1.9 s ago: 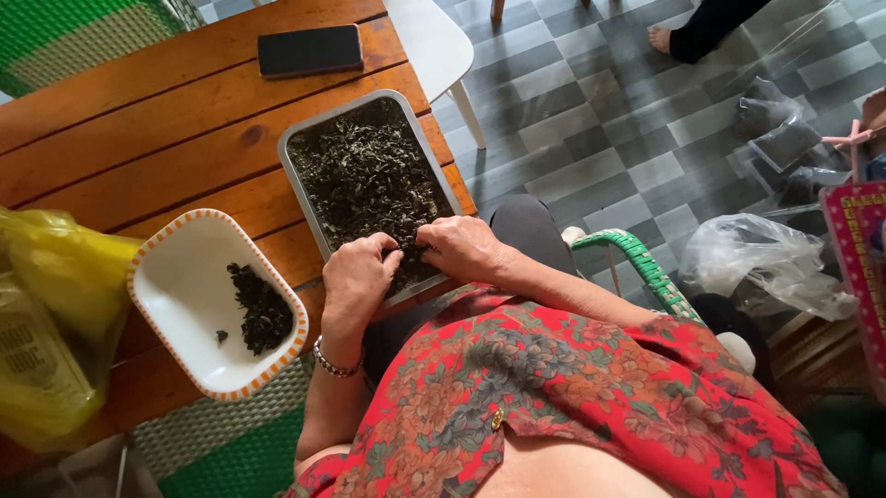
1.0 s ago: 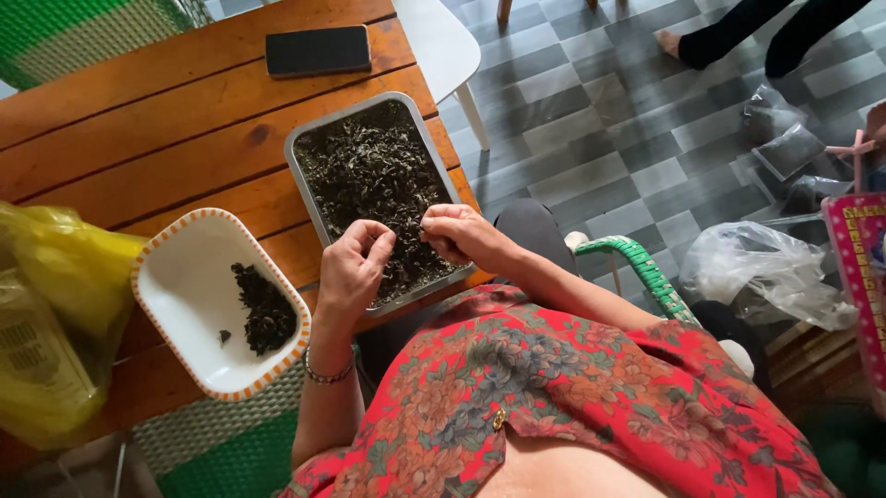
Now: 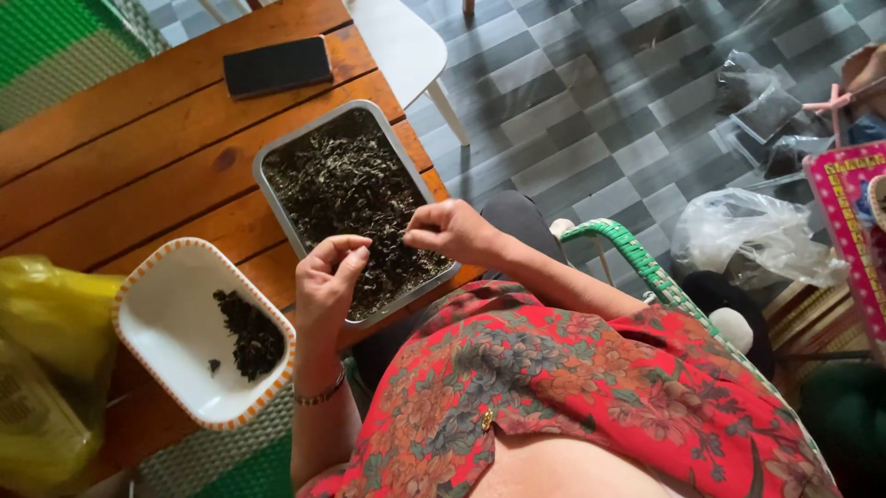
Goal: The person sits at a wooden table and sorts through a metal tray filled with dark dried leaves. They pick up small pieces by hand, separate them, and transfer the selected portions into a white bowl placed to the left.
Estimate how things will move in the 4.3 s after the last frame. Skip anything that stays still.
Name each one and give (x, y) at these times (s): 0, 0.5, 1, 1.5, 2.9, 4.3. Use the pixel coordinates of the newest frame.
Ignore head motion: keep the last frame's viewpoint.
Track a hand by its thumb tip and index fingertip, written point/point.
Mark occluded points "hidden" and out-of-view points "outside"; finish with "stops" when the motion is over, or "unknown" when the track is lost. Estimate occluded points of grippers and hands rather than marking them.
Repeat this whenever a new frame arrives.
left hand: (367, 252)/(369, 242) (382, 271)/(375, 258) (372, 268)/(368, 257) (378, 265)/(373, 251) (349, 240)/(370, 230) (317, 245)/(325, 237)
right hand: (403, 240)/(406, 239) (417, 258)/(417, 241) (415, 253)/(416, 243) (416, 251)/(416, 239) (397, 209)/(391, 210) (384, 235)/(367, 232)

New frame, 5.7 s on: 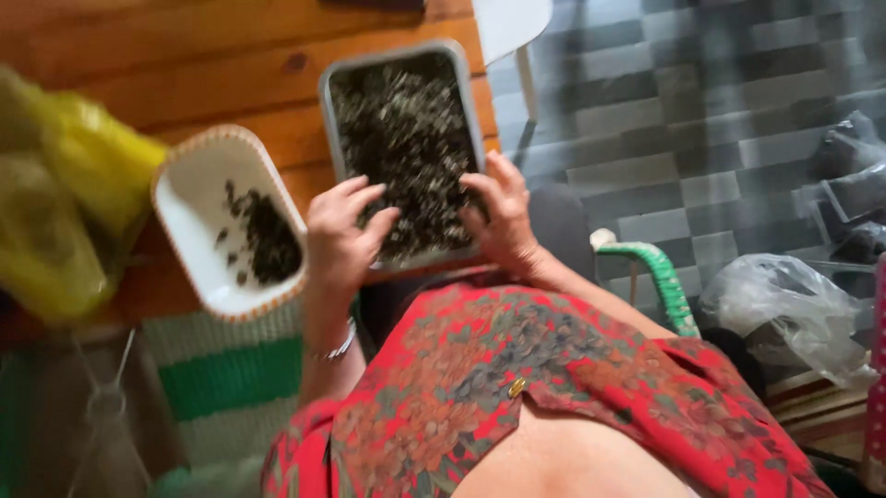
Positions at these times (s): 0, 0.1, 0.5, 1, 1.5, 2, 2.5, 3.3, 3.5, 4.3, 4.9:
left hand: (391, 208)/(378, 188) (402, 216)/(384, 184) (381, 199)/(349, 167) (444, 249)/(372, 167) (429, 229)/(401, 174) (419, 206)/(405, 180) (419, 206)/(411, 196) (409, 198)/(404, 191) (408, 194)/(402, 184) (404, 194)/(397, 182) (398, 192)/(392, 181)
right hand: (465, 206)/(468, 180) (469, 206)/(466, 183) (466, 200)/(466, 175) (472, 188)/(469, 168) (465, 201)/(472, 174) (459, 210)/(466, 176) (461, 211)/(467, 179) (458, 208)/(465, 176) (458, 207)/(465, 175) (455, 210)/(464, 172) (430, 221)/(425, 191)

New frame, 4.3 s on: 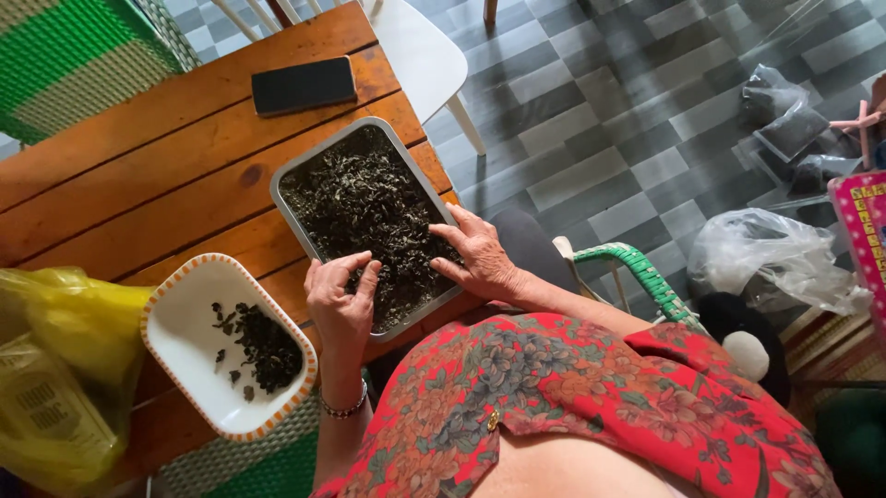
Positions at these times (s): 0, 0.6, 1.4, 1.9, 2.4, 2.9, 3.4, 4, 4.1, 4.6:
left hand: (380, 264)/(370, 255) (374, 264)/(366, 256) (375, 266)/(363, 262) (346, 275)/(351, 275) (343, 274)/(354, 269) (350, 273)/(359, 265) (364, 275)/(364, 262) (360, 272)/(364, 257) (362, 273)/(364, 257) (354, 276)/(356, 260)
right hand: (431, 262)/(429, 226) (412, 279)/(399, 254) (407, 272)/(393, 248) (408, 273)/(405, 247) (413, 266)/(411, 247) (404, 270)/(405, 257) (400, 268)/(400, 258) (394, 271)/(404, 265) (391, 274)/(403, 268) (478, 12)/(488, 39)

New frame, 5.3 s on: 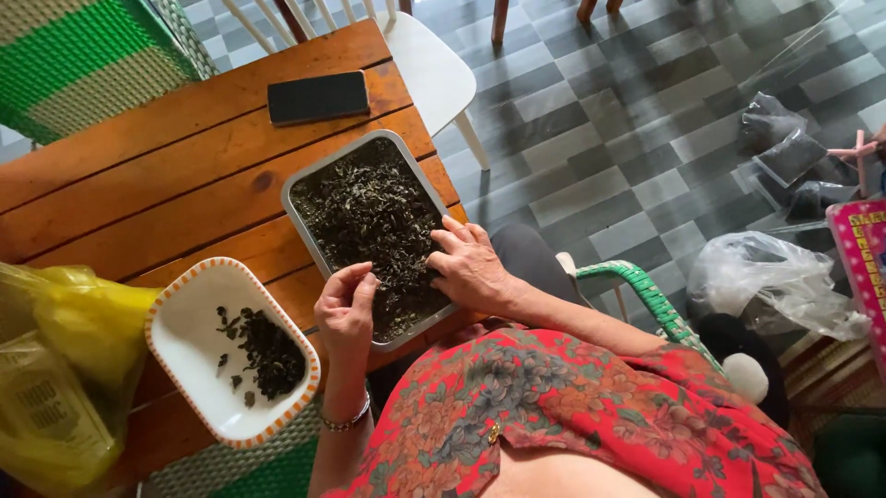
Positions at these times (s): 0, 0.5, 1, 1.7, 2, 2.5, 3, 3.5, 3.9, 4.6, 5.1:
left hand: (372, 276)/(368, 266) (382, 273)/(380, 265) (408, 280)/(399, 265) (386, 281)/(381, 269) (394, 288)/(390, 277) (397, 293)/(388, 279) (388, 286)/(380, 278) (393, 291)/(385, 278) (397, 287)/(388, 279) stops
right hand: (435, 285)/(432, 262) (431, 286)/(431, 269) (417, 264)/(416, 252) (422, 240)/(422, 249) (437, 241)/(437, 245) (423, 275)/(425, 261) (422, 281)/(422, 263) (419, 266)/(422, 259) (432, 224)/(418, 222) (428, 258)/(432, 247) (429, 261)/(433, 252)

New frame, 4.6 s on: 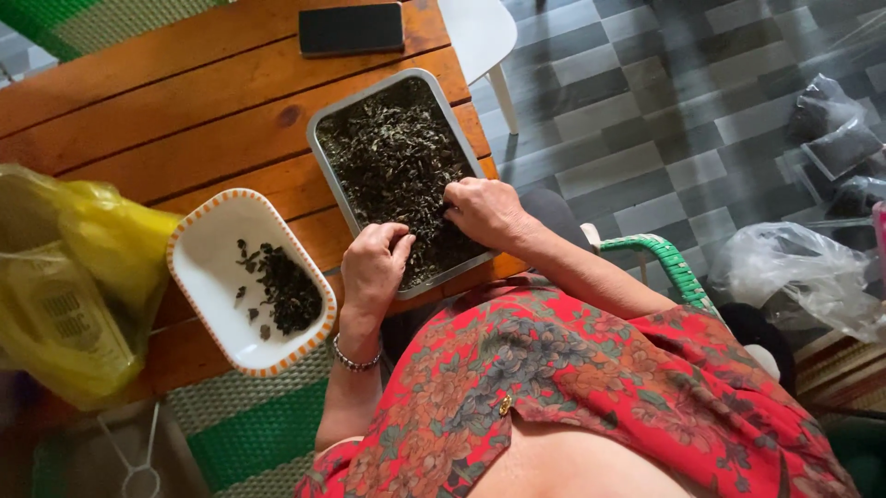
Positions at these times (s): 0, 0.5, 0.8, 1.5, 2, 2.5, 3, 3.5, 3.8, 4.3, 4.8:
metal tray of dried leaves: (403, 181) (403, 181) (403, 181) (403, 181) (403, 181) (412, 194) (420, 203) (420, 215) stops
left hand: (412, 236)/(406, 231) (412, 232)/(409, 230) (410, 227)/(408, 223) (387, 219)/(390, 221) (378, 209)/(378, 192) (373, 203)/(370, 173) (392, 202)/(388, 181) (421, 221)/(414, 208) (422, 223)/(418, 217) (419, 217)/(413, 215) (379, 226)/(392, 220)
right hand: (448, 215)/(453, 203) (449, 217)/(453, 209) (437, 205)/(438, 197) (448, 182)/(445, 183) (480, 159)/(479, 171) (471, 191)/(497, 192) (480, 214)/(502, 217) (481, 220)/(503, 221) stops

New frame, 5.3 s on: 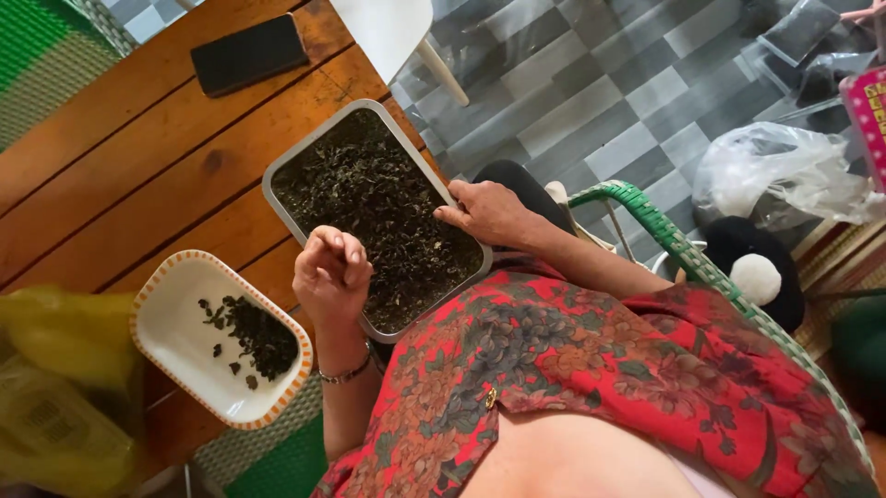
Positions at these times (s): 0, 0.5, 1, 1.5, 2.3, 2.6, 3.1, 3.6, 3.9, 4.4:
left hand: (314, 244)/(335, 243) (345, 239)/(345, 241) (366, 255)/(357, 244) (366, 257)/(358, 244) (367, 258)/(359, 246) (369, 258)/(363, 247) (377, 257)/(371, 250) (371, 251)/(368, 245) (370, 248)/(366, 244) (376, 246)/(371, 248)
right hand: (438, 211)/(457, 205) (433, 195)/(438, 171) (412, 245)/(410, 232) (412, 244)/(412, 233) (402, 231)/(408, 222) (400, 228)/(408, 221) (404, 224)/(410, 221) (408, 217)/(409, 221) (406, 229)/(405, 226) (408, 231)/(409, 226)

